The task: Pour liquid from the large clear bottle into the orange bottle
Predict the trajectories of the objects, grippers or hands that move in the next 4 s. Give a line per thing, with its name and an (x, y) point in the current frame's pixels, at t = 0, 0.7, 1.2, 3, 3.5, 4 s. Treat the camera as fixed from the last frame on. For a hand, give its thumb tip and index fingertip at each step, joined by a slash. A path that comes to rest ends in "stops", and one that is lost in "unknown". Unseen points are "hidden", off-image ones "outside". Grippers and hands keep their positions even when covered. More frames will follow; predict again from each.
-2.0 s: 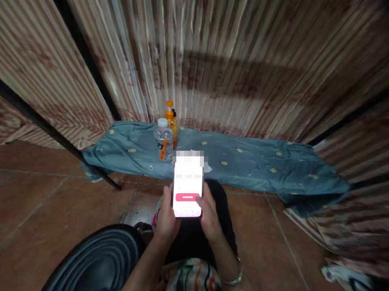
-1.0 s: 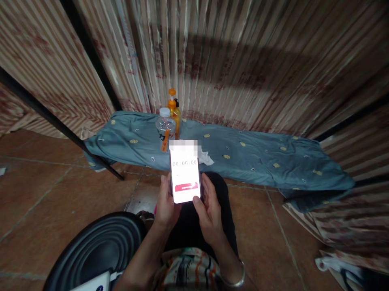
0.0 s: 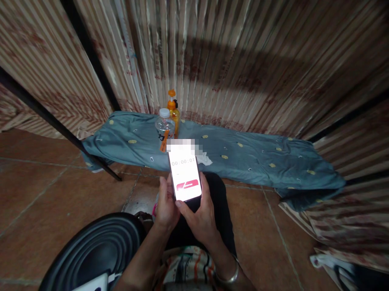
smartphone: (184, 171) (187, 171) (193, 170) (292, 158) (293, 162) (293, 162)
left hand: (162, 172)/(182, 169) (166, 172)/(186, 168) (176, 172)/(192, 165) unknown
right hand: (175, 202)/(198, 173) (176, 199)/(200, 171) (185, 194)/(204, 170) (279, 160)/(295, 166) (220, 202)/(221, 198) (208, 203)/(218, 191)

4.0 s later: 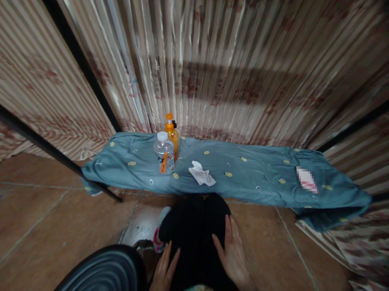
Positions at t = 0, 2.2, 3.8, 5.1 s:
white tissue: (202, 175) (199, 170) (204, 171) (210, 177)
left hand: (180, 280)/(181, 252) (167, 196)/(167, 188) (195, 162)/(196, 161) (212, 175)/(206, 166)
right hand: (215, 233)/(225, 215) (202, 178)/(204, 161) (213, 164)/(212, 157) (209, 167)/(209, 163)

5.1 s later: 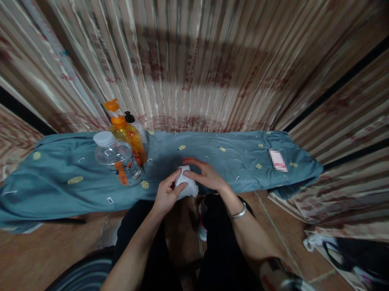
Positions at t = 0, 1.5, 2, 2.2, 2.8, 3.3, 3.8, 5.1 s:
white tissue: (186, 184) (185, 175) (185, 165) (183, 164) (184, 164) (186, 165) (187, 165) (193, 168)
large clear plastic bottle: (119, 162) (119, 162) (119, 162) (119, 162) (119, 162) (119, 162) (121, 160) (140, 164)
white bottle cap: (104, 139) (104, 139) (104, 139) (104, 139) (104, 139) (104, 139) (111, 141) (125, 147)
right hand: (182, 174)/(183, 167) (194, 166)/(200, 166) (201, 161)/(201, 151) (195, 168)/(196, 157) (195, 165)/(196, 153) (190, 166)/(185, 166) (183, 171)/(185, 180) (114, 155)/(134, 149)

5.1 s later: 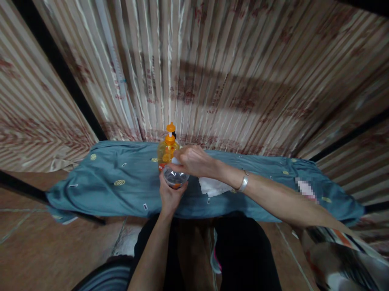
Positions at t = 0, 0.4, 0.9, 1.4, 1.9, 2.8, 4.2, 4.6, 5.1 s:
large clear plastic bottle: (176, 175) (176, 174) (174, 173) (166, 173) stops
white bottle cap: (177, 160) (176, 159) (172, 161) (166, 158) (168, 156) stops
orange bottle: (168, 153) (168, 153) (168, 153) (173, 150) (212, 166) (213, 168) stops
orange pump dispenser top: (171, 133) (171, 133) (171, 133) (175, 132) (221, 139) (224, 148) (226, 147) stops
left hand: (186, 180)/(168, 169) (185, 179)/(168, 167) (184, 178)/(166, 167) (178, 177)/(155, 166) (176, 179)/(143, 164) unknown
right hand: (166, 166)/(178, 162) (167, 167)/(180, 159) (168, 156)/(176, 152) (168, 142)/(173, 142) (215, 148)/(216, 148) (212, 155)/(214, 158) (216, 156)/(215, 153) stops

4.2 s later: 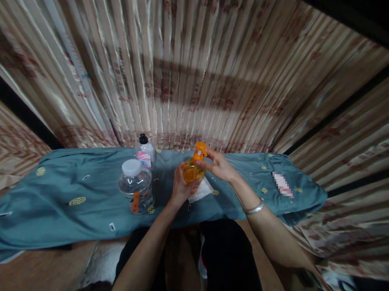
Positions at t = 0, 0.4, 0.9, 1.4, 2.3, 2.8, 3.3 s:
orange pump dispenser top: (200, 151) (200, 151) (200, 150) (241, 115) (221, 169) (221, 172) (221, 173)
left hand: (199, 178)/(186, 164) (194, 172)/(187, 164) (193, 172)/(187, 164) (192, 172)/(187, 163) (198, 180)/(183, 166) (198, 179)/(183, 163) (200, 183)/(184, 162)
right hand: (191, 162)/(192, 157) (190, 161)/(195, 153) (191, 161)/(194, 155) (221, 131)/(223, 126) (223, 171)/(217, 170) (225, 176)/(219, 165) (189, 183)/(192, 168)

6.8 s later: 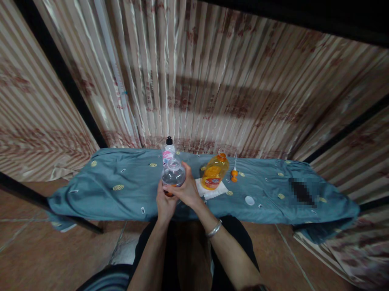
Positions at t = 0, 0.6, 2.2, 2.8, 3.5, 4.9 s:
large clear plastic bottle: (173, 178) (189, 177) (183, 178) (184, 179) (185, 180) (188, 178)
left hand: (173, 183)/(167, 177) (161, 179)/(175, 178) (166, 186)/(171, 183) (166, 185)/(169, 183) (175, 190)/(165, 180) (187, 196)/(171, 178)
right hand: (160, 189)/(178, 162) (179, 174)/(194, 155) (207, 180)/(214, 169) (207, 178)/(215, 169) (206, 177)/(216, 169) (208, 179)/(216, 166)

